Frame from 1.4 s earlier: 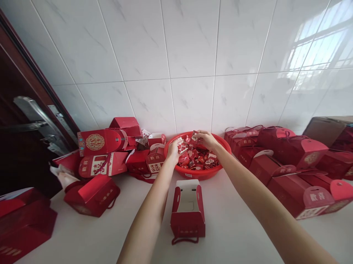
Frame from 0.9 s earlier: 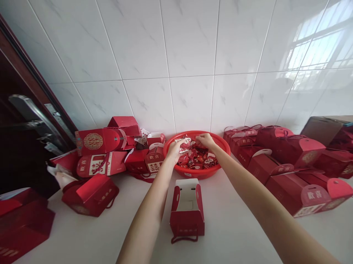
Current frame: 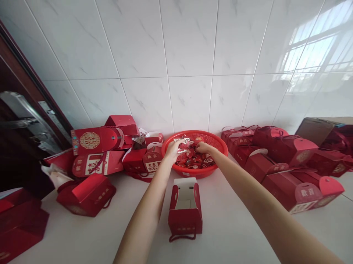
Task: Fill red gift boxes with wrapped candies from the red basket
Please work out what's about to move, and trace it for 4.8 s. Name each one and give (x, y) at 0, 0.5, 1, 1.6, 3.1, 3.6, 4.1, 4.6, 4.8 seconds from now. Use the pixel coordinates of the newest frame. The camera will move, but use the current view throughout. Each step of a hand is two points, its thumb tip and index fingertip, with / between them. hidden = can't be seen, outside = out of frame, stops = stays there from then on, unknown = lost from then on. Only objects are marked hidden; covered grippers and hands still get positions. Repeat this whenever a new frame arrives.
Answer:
handful of red and white wrapped candies: (183, 144) (182, 145) (182, 145) (181, 144) (179, 149) (155, 173) (161, 185) (155, 190) (155, 190)
left hand: (186, 139)/(186, 139) (187, 139)/(186, 139) (185, 139)/(184, 140) (184, 139)/(181, 140) (184, 145)/(181, 144) (165, 172)/(161, 163) (175, 187)/(170, 170) (164, 184)/(160, 176) (166, 186)/(163, 176)
right hand: (194, 154)/(197, 149) (194, 157)/(195, 151) (189, 145)/(193, 144) (191, 137)/(194, 137) (197, 154)/(200, 154) (183, 182)/(184, 183) (176, 186)/(176, 166) (185, 187)/(180, 177) (182, 183)/(182, 184)

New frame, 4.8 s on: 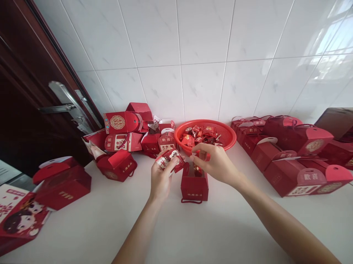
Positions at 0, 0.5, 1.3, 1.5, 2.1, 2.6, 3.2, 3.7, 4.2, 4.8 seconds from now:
handful of red and white wrapped candies: (171, 160) (172, 160) (179, 166) (178, 166) (172, 162) (176, 165) (191, 157) hidden hidden hidden
left hand: (180, 157)/(176, 152) (182, 159)/(177, 151) (195, 169)/(188, 158) (193, 170)/(188, 158) (180, 166)/(180, 156) (189, 170)/(186, 157) (178, 166)/(185, 166) (177, 166)/(185, 164) (175, 167)/(184, 162) (191, 170)/(197, 170)
right hand: (193, 158)/(192, 159) (187, 161)/(187, 158) (197, 160)/(201, 158) (199, 158)/(197, 152) (193, 163)/(193, 162) (183, 165)/(175, 160) (197, 156)/(201, 156) (199, 156)/(195, 159) (206, 172)/(205, 171) (204, 175)/(199, 164)

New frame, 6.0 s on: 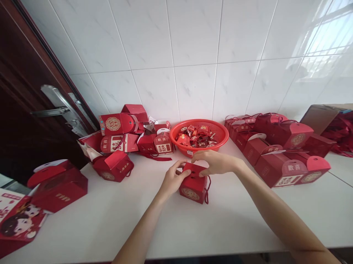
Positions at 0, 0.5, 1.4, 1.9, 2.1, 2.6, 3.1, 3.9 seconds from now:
red gift box with cord handles: (194, 184) (188, 177) (185, 170) (188, 172) (187, 172) (190, 173) (193, 173) (351, 165)
left hand: (190, 170)/(188, 162) (181, 164)/(177, 160) (175, 164)/(176, 147) (187, 173)/(180, 145) (191, 176)/(182, 145) (191, 168)/(185, 157) (195, 170)/(190, 162) (195, 172)/(197, 172)
right hand: (199, 175)/(191, 168) (203, 169)/(203, 171) (186, 156)/(189, 153) (187, 163)/(183, 153) (183, 167)/(181, 153) (189, 160)/(186, 155) (196, 155)/(197, 161) outside

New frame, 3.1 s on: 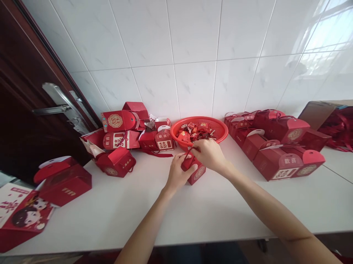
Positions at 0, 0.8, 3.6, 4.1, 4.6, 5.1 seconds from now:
red gift box with cord handles: (194, 167) (349, 156) (329, 162) stops
red and white gift box with cartoon couple: (22, 214) (22, 214) (22, 214) (94, 174) (127, 156) (201, 168)
left hand: (196, 164)/(191, 157) (196, 166)/(198, 166) unknown
right hand: (197, 149)/(198, 155) outside (213, 191)/(210, 196) (213, 192)/(209, 196) (208, 186)/(205, 185) (214, 192)/(205, 162)

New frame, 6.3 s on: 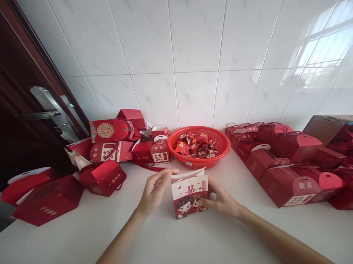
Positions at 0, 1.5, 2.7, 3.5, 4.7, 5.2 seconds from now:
left hand: (172, 172)/(178, 174) (178, 167)/(179, 171) (195, 134)/(193, 137) (194, 133)/(193, 133) stops
right hand: (198, 201)/(195, 181) (196, 138)/(199, 142) (211, 148)/(201, 143) (200, 140)/(199, 139) (204, 162)/(197, 151) (199, 147)/(202, 148)

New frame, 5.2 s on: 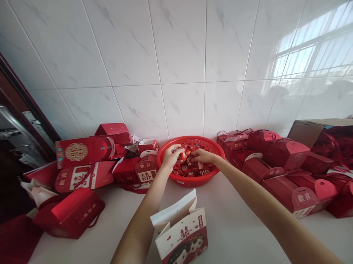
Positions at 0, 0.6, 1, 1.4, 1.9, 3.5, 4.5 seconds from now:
left hand: (184, 149)/(182, 146) (184, 148)/(182, 146) (184, 149)/(182, 147) (185, 148)/(182, 147) (184, 148)/(182, 146) (178, 144)/(177, 144) (178, 144)/(177, 143)
right hand: (192, 161)/(195, 162) (188, 161)/(196, 161) (196, 183)/(198, 173) (192, 182)/(195, 174) (194, 178)/(191, 170) (189, 158)/(189, 152) (193, 140)/(195, 142)

